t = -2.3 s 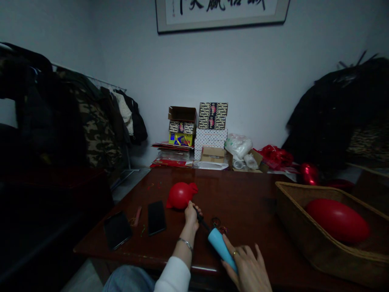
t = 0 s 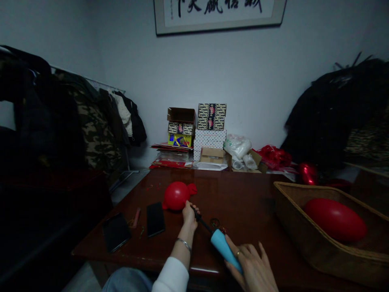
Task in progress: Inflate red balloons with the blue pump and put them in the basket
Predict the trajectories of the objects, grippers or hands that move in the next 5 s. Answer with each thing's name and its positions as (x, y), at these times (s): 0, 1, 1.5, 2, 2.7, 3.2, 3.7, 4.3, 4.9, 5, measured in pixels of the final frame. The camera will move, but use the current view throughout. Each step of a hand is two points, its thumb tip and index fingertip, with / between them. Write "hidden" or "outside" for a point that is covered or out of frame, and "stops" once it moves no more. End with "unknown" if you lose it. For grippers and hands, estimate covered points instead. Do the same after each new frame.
blue hand pump: (222, 245) (217, 243) (223, 247) (210, 231) (222, 249) (223, 247) (211, 233) (218, 244) (227, 249) (224, 245)
right hand: (229, 261)/(225, 238) (224, 260)/(222, 236) (232, 265)/(227, 241) (218, 242)/(214, 223) (231, 269)/(226, 244) (232, 264)/(227, 240) (220, 244)/(216, 225) (227, 262)/(224, 238) (236, 268)/(232, 243) (232, 262)/(228, 238)

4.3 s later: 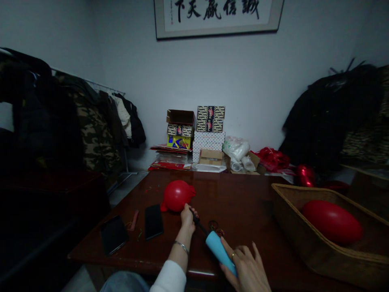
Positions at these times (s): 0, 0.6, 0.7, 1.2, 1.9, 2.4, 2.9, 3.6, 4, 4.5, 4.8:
blue hand pump: (216, 246) (225, 251) (222, 247) (213, 234) (213, 235) (229, 254) (218, 239) (217, 242) (226, 250) (214, 234) (211, 233)
right hand: (225, 264)/(222, 240) (234, 270)/(230, 245) (230, 264)/(226, 240) (220, 246)/(218, 226) (220, 248)/(217, 227) (241, 277)/(236, 249) (226, 253)/(222, 231) (225, 258)/(222, 235) (237, 271)/(232, 244) (221, 249)/(218, 228) (218, 245)/(215, 226)

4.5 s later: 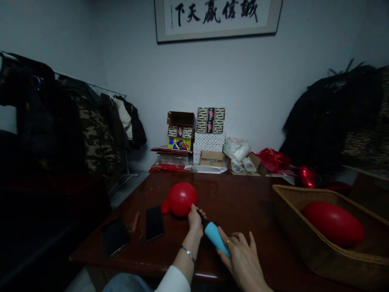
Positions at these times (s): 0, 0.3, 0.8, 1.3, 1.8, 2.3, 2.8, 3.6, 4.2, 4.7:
red balloon: (182, 199) (179, 200) (175, 198) (176, 198) (183, 197) (184, 198) (179, 199) (180, 199) (176, 197) (181, 197)
blue hand pump: (215, 236) (211, 235) (223, 249) (224, 248) (216, 234) (220, 239) (232, 252) (214, 234) (233, 253) (220, 238)
left hand: (193, 203)/(197, 210) (192, 202)/(195, 209) (186, 201)/(189, 206) (188, 200)/(192, 207) (197, 201)/(199, 208) (193, 200)/(198, 207) (190, 198)/(194, 205) (193, 200)/(197, 207) (190, 198)/(193, 204) (195, 199)/(199, 207)
right hand: (222, 250)/(219, 229) (219, 247)/(216, 227) (233, 269)/(228, 243) (232, 266)/(228, 242) (223, 246)/(220, 227) (227, 253)/(224, 232) (241, 272)/(238, 246) (222, 248)/(221, 227) (244, 277)/(241, 248) (226, 251)/(224, 230)

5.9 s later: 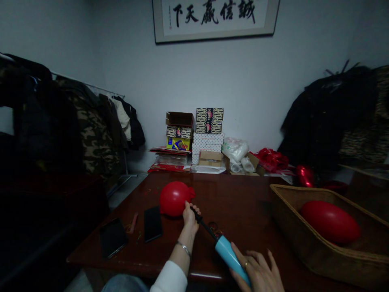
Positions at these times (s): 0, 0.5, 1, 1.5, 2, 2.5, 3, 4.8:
blue hand pump: (226, 251) (213, 236) (216, 239) (228, 252) (212, 233) (212, 234) (226, 252) (228, 253)
right hand: (235, 271)/(231, 245) (219, 248)/(217, 229) (222, 253)/(221, 233) (238, 273)/(234, 247) (219, 244)/(217, 225) (218, 247)/(218, 227) (236, 274)/(233, 246) (238, 274)/(234, 248)

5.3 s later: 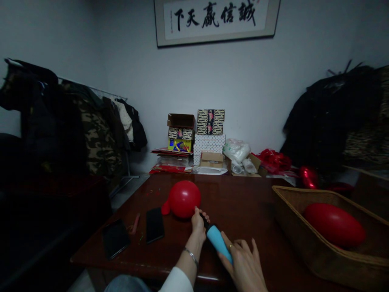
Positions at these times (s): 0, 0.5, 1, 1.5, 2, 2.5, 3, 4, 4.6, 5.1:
blue hand pump: (217, 241) (225, 253) (230, 258) (217, 244) (224, 251) (230, 257) (215, 242) (229, 258) (217, 245) (227, 258)
right hand: (223, 252)/(222, 233) (234, 272)/(230, 249) unknown

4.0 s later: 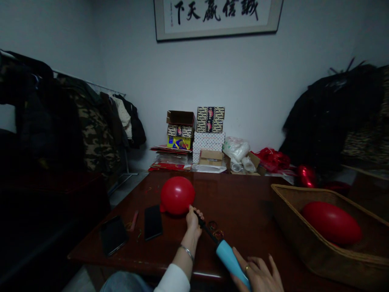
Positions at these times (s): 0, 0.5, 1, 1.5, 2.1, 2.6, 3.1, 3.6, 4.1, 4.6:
blue hand pump: (227, 255) (215, 242) (224, 255) (225, 252) (216, 243) (225, 256) (224, 254) (213, 241) (218, 248) (228, 257)
right hand: (233, 271)/(230, 246) (221, 254)/(220, 235) (234, 276)/(230, 251) (232, 269)/(229, 246) (222, 256)/(220, 237) (234, 278)/(230, 252) (232, 274)/(228, 250) (219, 251)/(218, 233) (224, 263)/(223, 241) (236, 275)/(232, 249)

